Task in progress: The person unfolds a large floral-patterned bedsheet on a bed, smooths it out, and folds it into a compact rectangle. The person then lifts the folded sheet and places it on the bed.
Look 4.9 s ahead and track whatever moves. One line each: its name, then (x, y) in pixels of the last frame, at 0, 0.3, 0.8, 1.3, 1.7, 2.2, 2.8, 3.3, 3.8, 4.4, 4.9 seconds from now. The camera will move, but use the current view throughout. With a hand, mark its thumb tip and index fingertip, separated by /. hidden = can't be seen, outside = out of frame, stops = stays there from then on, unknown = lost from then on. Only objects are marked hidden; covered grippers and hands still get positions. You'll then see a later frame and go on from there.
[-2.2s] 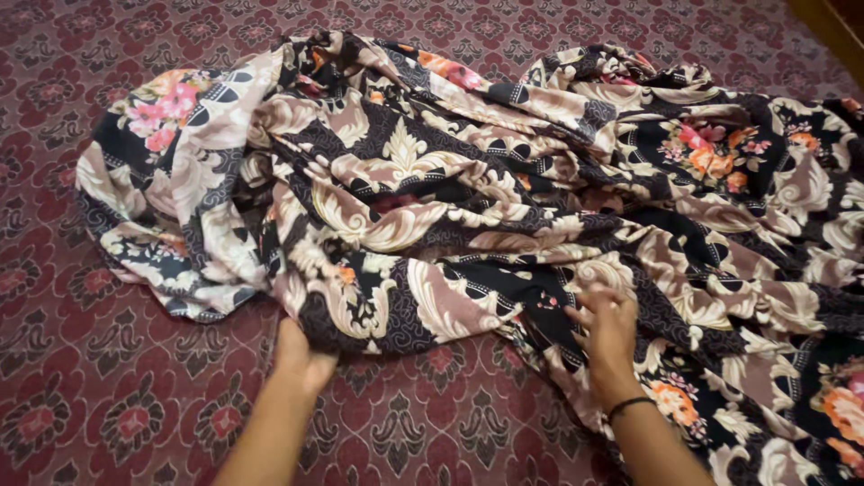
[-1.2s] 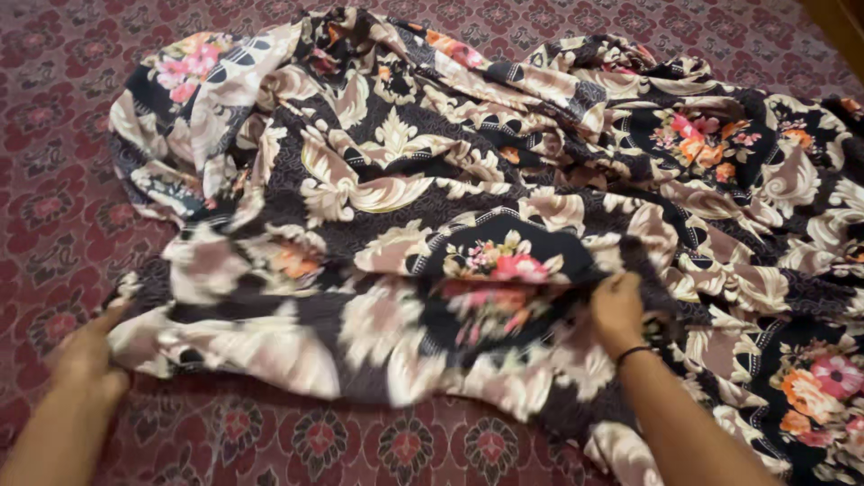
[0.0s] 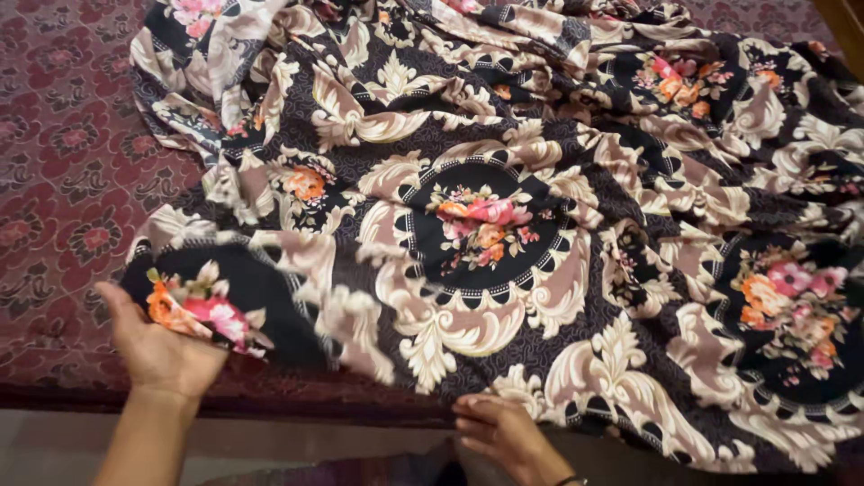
black floral bedsheet: (513, 189) (515, 212) (505, 243) (508, 244) (479, 234) (380, 219) (352, 201) (289, 161) (358, 146) (301, 96) (258, 93)
left hand: (158, 277)/(203, 267) (108, 347)/(247, 309) (88, 417)/(140, 383) (199, 417)/(208, 411) (178, 404)/(186, 414) (196, 291)/(194, 277) (115, 261)/(137, 260) (118, 233)/(124, 227) (194, 209)/(199, 201) (54, 49)/(21, 40) (154, 109)/(193, 130)
right hand: (474, 407)/(462, 403) (427, 417)/(414, 400) (538, 416)/(518, 396) (574, 434)/(627, 439) (401, 358)/(435, 313) (229, 300)/(267, 271) (264, 278)/(292, 270) (152, 186)/(211, 168) (345, 188)/(341, 197) (248, 178)/(304, 157) (70, 182)/(83, 184)

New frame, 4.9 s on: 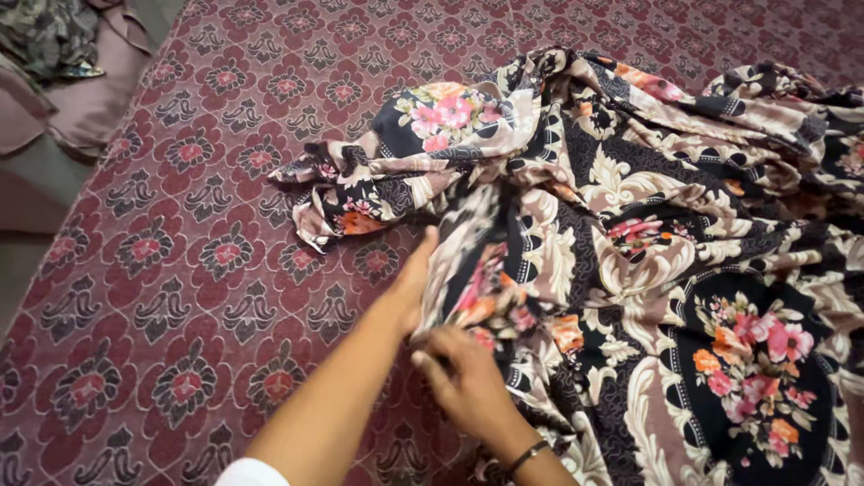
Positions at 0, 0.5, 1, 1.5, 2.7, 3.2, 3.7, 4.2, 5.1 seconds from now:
black floral bedsheet: (641, 250) (560, 264) (512, 267) (509, 284) (397, 296) (430, 285) (438, 263) (414, 224) (385, 157)
left hand: (438, 239)/(466, 256) (179, 284)/(190, 287) (176, 289)/(195, 290) (192, 285)/(209, 290) (184, 303)/(213, 306) (207, 284)/(230, 315) (218, 230)/(208, 202) (280, 109)/(284, 98) (255, 27)/(279, 22)
right hand: (425, 358)/(432, 357) (406, 328)/(430, 298) (293, 370)/(344, 322) (293, 372)/(336, 333) (194, 360)/(232, 345) (217, 328)/(237, 334) (250, 308)/(276, 315) (281, 290)/(295, 311) (290, 339)/(317, 339)

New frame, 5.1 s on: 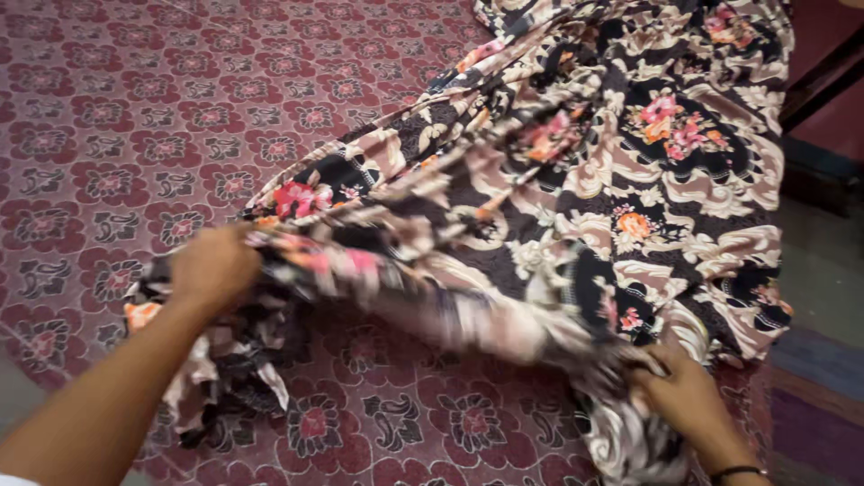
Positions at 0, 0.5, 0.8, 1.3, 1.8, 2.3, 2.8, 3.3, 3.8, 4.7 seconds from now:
black floral bedsheet: (553, 196) (562, 204) (564, 210) (564, 220) (591, 274) (637, 301) (635, 310) (637, 351) (528, 324) (531, 397)
left hand: (248, 252)/(252, 227) (486, 389)/(522, 320) (469, 347)/(469, 314) (438, 402)/(441, 372) outside/(528, 471) (688, 482)/(676, 443) outside/(595, 484) outside outside outside
right hand: (630, 368)/(626, 350) (523, 393)/(510, 388) (657, 425)/(657, 422) (632, 356)/(603, 331) outside (617, 470)/(569, 444) outside/(825, 436) outside outside outside

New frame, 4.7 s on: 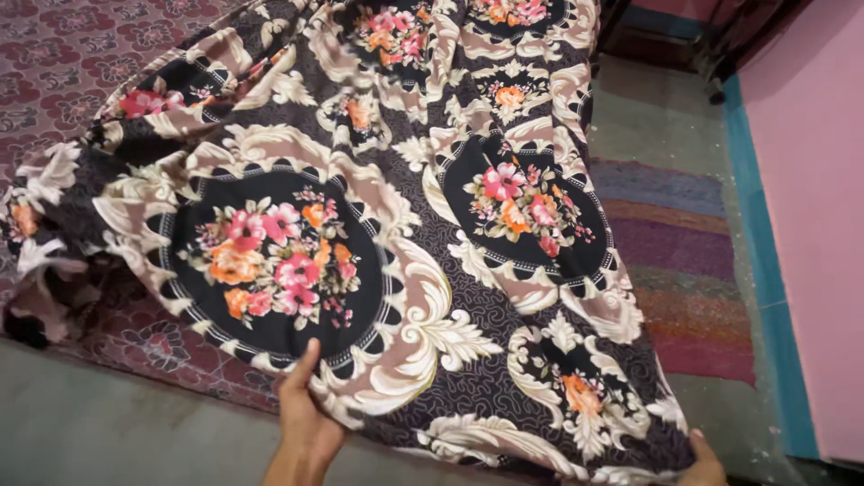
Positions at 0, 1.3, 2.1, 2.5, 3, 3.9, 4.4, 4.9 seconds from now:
black floral bedsheet: (378, 209) (306, 280) (282, 272) (270, 269) (215, 201) (200, 129) (167, 122) (180, 103)
left hand: (318, 349)/(338, 334) (28, 391)/(59, 366) (32, 485)/(18, 481) outside (100, 297)/(107, 287) outside outside outside
right hand: (689, 426)/(685, 437) outside unknown

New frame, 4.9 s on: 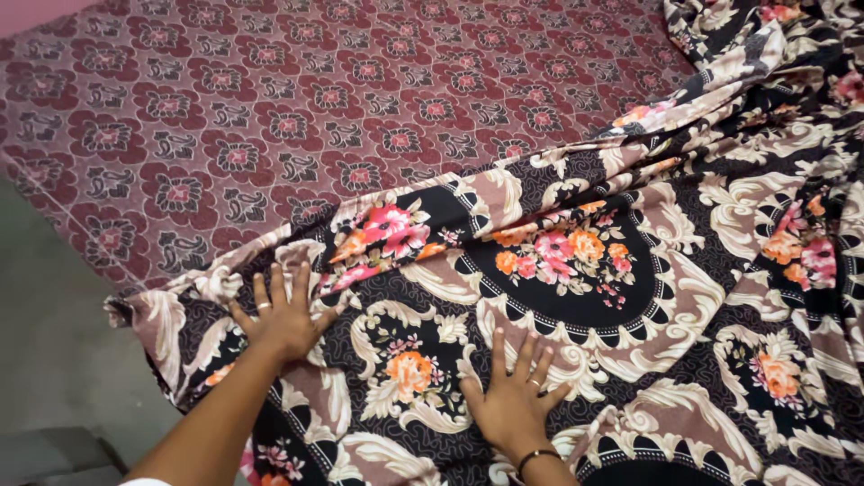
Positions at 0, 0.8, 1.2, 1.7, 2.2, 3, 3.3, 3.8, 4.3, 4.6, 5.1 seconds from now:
black floral bedsheet: (594, 304) (555, 271) (496, 231) (424, 186) (387, 173) (365, 153) (370, 160) (354, 163) (308, 155) (268, 129) (279, 161)
left hand: (338, 312)/(303, 263) (328, 238)/(310, 203) (257, 166)/(252, 160) (163, 131)/(146, 132) (160, 131)/(142, 132) (164, 129)/(157, 120) (170, 124)/(158, 116) (165, 119)/(156, 109) (134, 111)/(151, 120) (119, 94)/(140, 108) (121, 51)/(125, 57)
right hand: (463, 379)/(502, 331) (369, 283)/(403, 263) (319, 237)/(355, 223) (296, 204)/(330, 181) (245, 179)/(274, 151) (212, 158)/(247, 135) (214, 158)/(249, 135) (213, 159)/(245, 135) (205, 157)/(234, 148) (74, 117)/(117, 110) (99, 177)/(126, 166)

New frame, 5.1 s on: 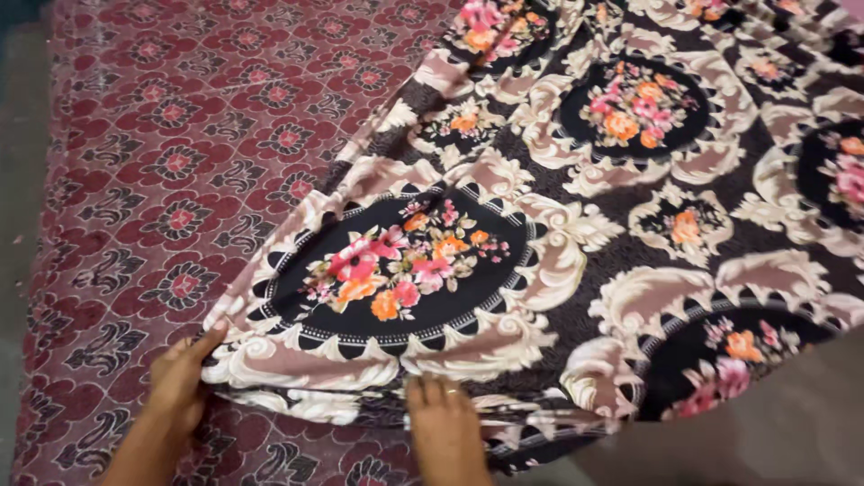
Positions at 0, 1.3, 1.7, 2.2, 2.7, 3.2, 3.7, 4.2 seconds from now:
black floral bedsheet: (574, 209) (452, 308) (388, 325) (405, 302) (405, 279) (385, 252) (372, 252) (246, 274)
left hand: (221, 326)/(220, 331) (207, 342)/(225, 341) (199, 351)/(221, 343) (195, 373)/(217, 364) (202, 369)/(224, 373) (201, 298)/(225, 300) (235, 179)/(233, 198) (65, 242)/(74, 267)
right hand: (419, 411)/(414, 379) (228, 453)/(264, 435) (246, 476)/(250, 456) outside outside outside outside outside

